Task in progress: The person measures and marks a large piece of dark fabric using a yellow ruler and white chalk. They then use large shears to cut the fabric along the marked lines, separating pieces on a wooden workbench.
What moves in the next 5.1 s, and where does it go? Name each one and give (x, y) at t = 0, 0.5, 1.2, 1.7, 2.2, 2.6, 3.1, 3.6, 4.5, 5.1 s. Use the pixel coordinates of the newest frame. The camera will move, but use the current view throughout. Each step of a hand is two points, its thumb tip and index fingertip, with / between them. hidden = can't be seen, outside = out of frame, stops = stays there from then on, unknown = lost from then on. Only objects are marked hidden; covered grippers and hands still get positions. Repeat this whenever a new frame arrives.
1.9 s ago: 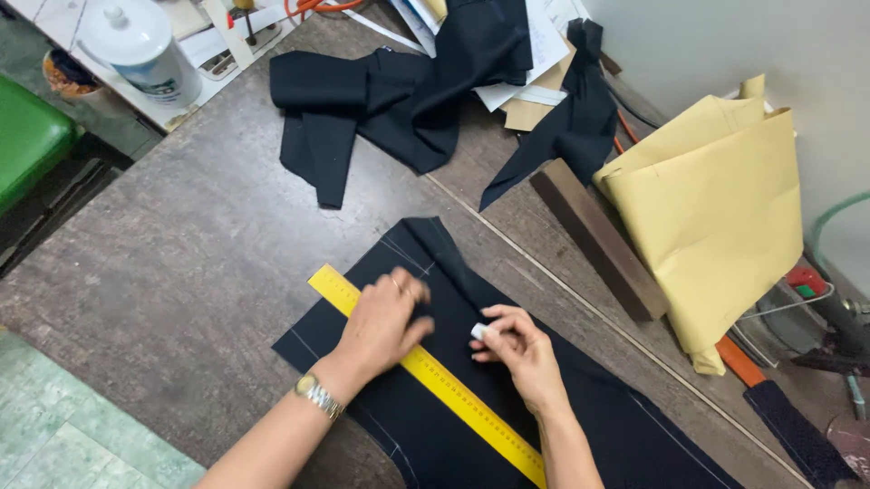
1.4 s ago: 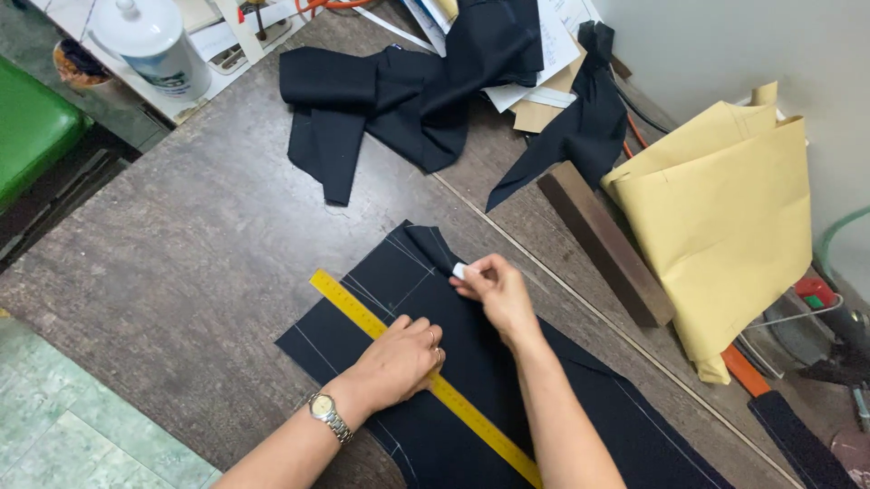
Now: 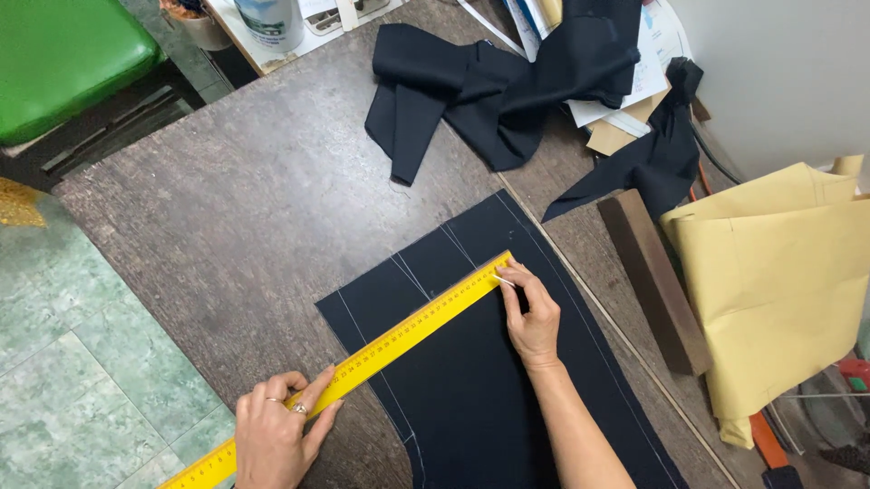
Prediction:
yellow ruler: (347, 376) (344, 379) (345, 383) (341, 388) (329, 395) (340, 390) (350, 372) (328, 227) (321, 149) (321, 149)
white tailor's chalk: (504, 280) (506, 281) (505, 280) (408, 228) (464, 232) (508, 235) (564, 238) outside outside outside
large dark fabric panel with chalk lines: (514, 401) (514, 401) (514, 401) (515, 390) (518, 399) (526, 398) (531, 401) (527, 425) (549, 444) (682, 477)
left hand: (336, 405)/(329, 369) (417, 381)/(427, 351) (467, 353)/(474, 308) (470, 350)/(471, 320) (472, 349)/(471, 324) (472, 344)/(472, 313) (428, 312)/(434, 337) (361, 237)/(350, 231) (490, 218)/(524, 200) (552, 168)/(571, 161)
right hand: (503, 283)/(502, 275) (503, 283)/(502, 277) (508, 282)/(504, 277) (407, 229)/(413, 230) (418, 288)/(413, 297) (446, 269)/(442, 279) (567, 239)/(582, 246) outside outside outside

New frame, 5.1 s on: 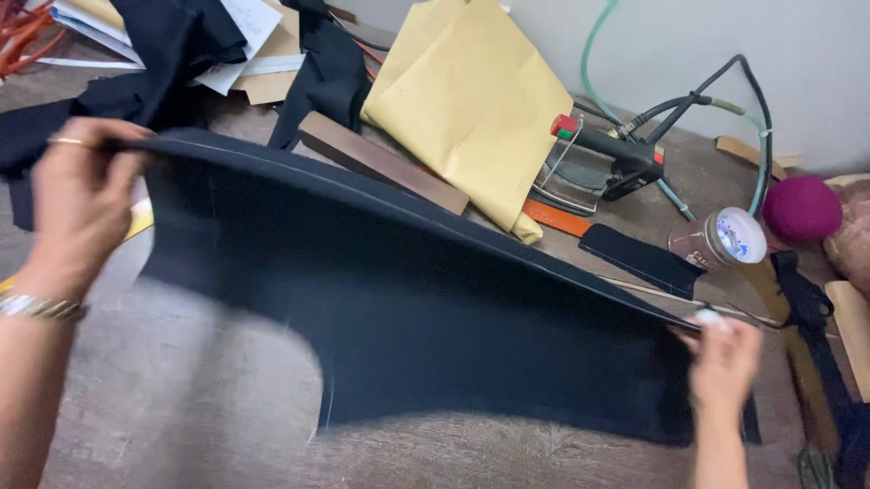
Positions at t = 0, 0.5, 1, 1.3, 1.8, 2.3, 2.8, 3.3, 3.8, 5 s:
yellow ruler: (68, 258) (68, 258) (68, 258) (67, 299) (139, 413) outside outside outside outside outside
white tailor's chalk: (707, 318) (648, 413) (513, 364) (418, 330) (218, 333) outside (184, 359) (142, 361) (128, 362) (116, 390)
large dark fabric panel with chalk lines: (415, 312) (410, 331) (378, 324) (357, 319) stops
left hand: (141, 159)/(141, 144) (135, 403)/(159, 381) (67, 446)/(88, 430) outside (66, 444)/(11, 446) outside outside outside/(82, 467) outside/(82, 468) outside/(85, 468)
right hand: (714, 325)/(715, 329) (654, 419)/(658, 423) unknown

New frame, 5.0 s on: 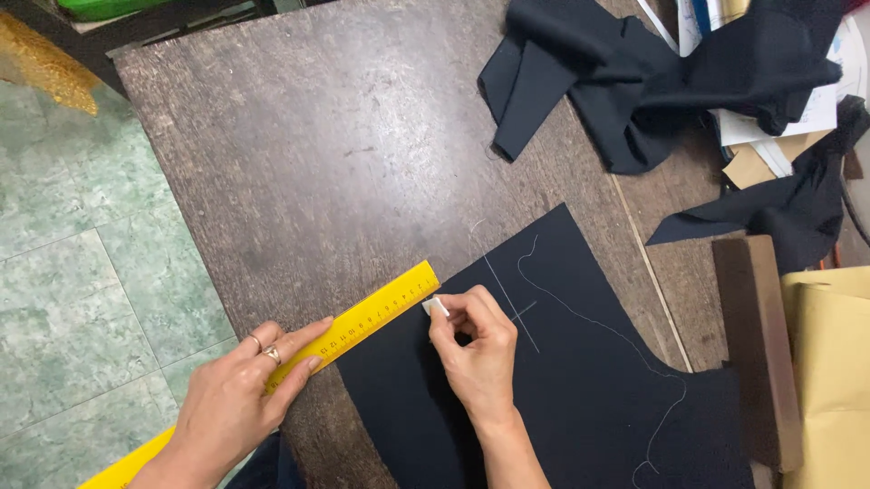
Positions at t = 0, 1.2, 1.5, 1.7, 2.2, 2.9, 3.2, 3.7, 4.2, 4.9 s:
yellow ruler: (258, 384) (258, 376) (295, 364) (319, 348) (339, 335) (339, 332) (337, 332) (335, 332) (302, 234) (438, 334)
white tailor's chalk: (435, 307) (444, 286) (533, 265) (541, 254) (529, 250) (511, 256) (502, 259) (501, 260) (482, 295) (549, 388)
left hand: (312, 364)/(328, 317) (307, 352)/(317, 308) (346, 342)/(359, 300) (371, 329)/(383, 288) (379, 319)/(389, 280) (377, 321)/(387, 280) (377, 320)/(387, 279) (378, 320)/(387, 280) (292, 202)/(285, 173) (427, 336)/(417, 334)
right hand: (433, 305)/(432, 313) (446, 286)/(442, 288) (535, 265)/(535, 269) (542, 256)/(541, 258) (527, 250)/(526, 253) (511, 256)/(512, 263) (500, 260)/(499, 264) (498, 259)/(498, 265) (489, 300)/(489, 305) (547, 389)/(538, 394)

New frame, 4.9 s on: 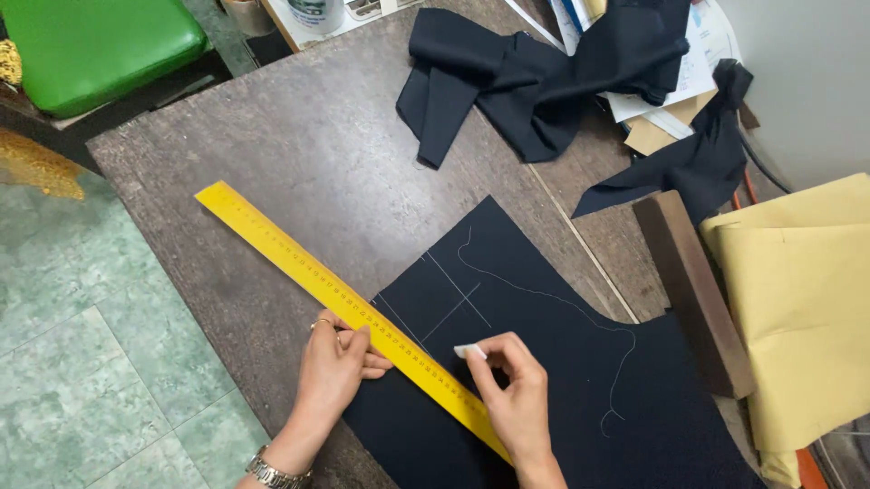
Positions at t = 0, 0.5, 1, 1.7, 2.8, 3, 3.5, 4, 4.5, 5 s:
yellow ruler: (370, 323) (375, 326) (369, 318) (370, 320) (368, 320) (369, 321) (423, 281) stops
white tailor's chalk: (469, 350) (445, 325) (438, 324) (436, 337) (361, 278) (425, 265) (510, 285) (504, 283) (493, 288) (488, 289)
left hand: (367, 329)/(359, 330) (367, 327)/(356, 328) (364, 323)/(353, 325) (368, 324)/(354, 327) (363, 328)/(352, 325) (364, 324)/(351, 325) (419, 286)/(411, 285) stops
right hand: (467, 351)/(462, 358) (449, 327)/(445, 334) (442, 328)/(437, 329) (436, 339)/(435, 344) (370, 281)/(375, 287) (426, 263)/(428, 272) (513, 286)/(515, 286) (506, 286)/(509, 285) (492, 292)/(492, 288) (488, 295)/(487, 292)

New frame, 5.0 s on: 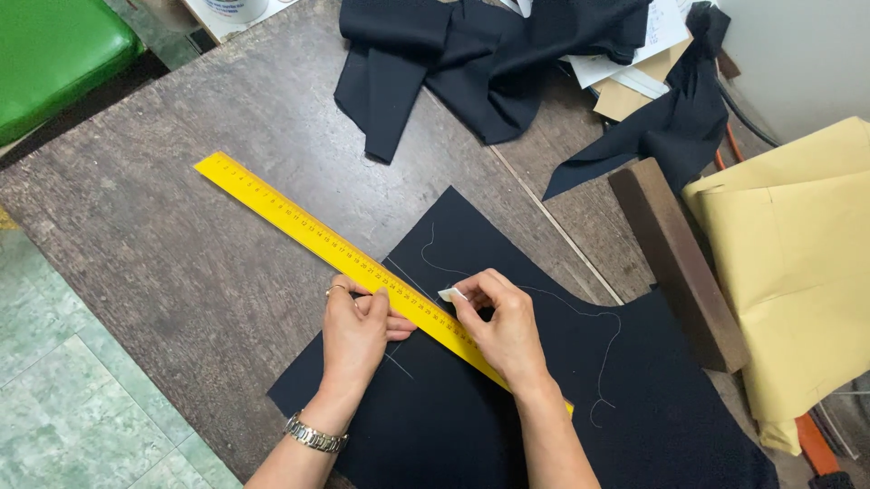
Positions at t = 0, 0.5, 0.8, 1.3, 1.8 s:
yellow ruler: (383, 284) (383, 285) (383, 285) (341, 286) (230, 262)
white tailor's chalk: (450, 293) (442, 300) (432, 289) (427, 206) (438, 153)
left hand: (381, 291)/(372, 289) (380, 291)/(371, 290) (380, 289)/(371, 288) (318, 277)/(314, 267) (217, 256)/(217, 257)
right hand: (452, 298)/(451, 295) (447, 305)/(444, 302) (434, 296)/(432, 294) (429, 211)/(432, 205) (496, 220)/(499, 212)

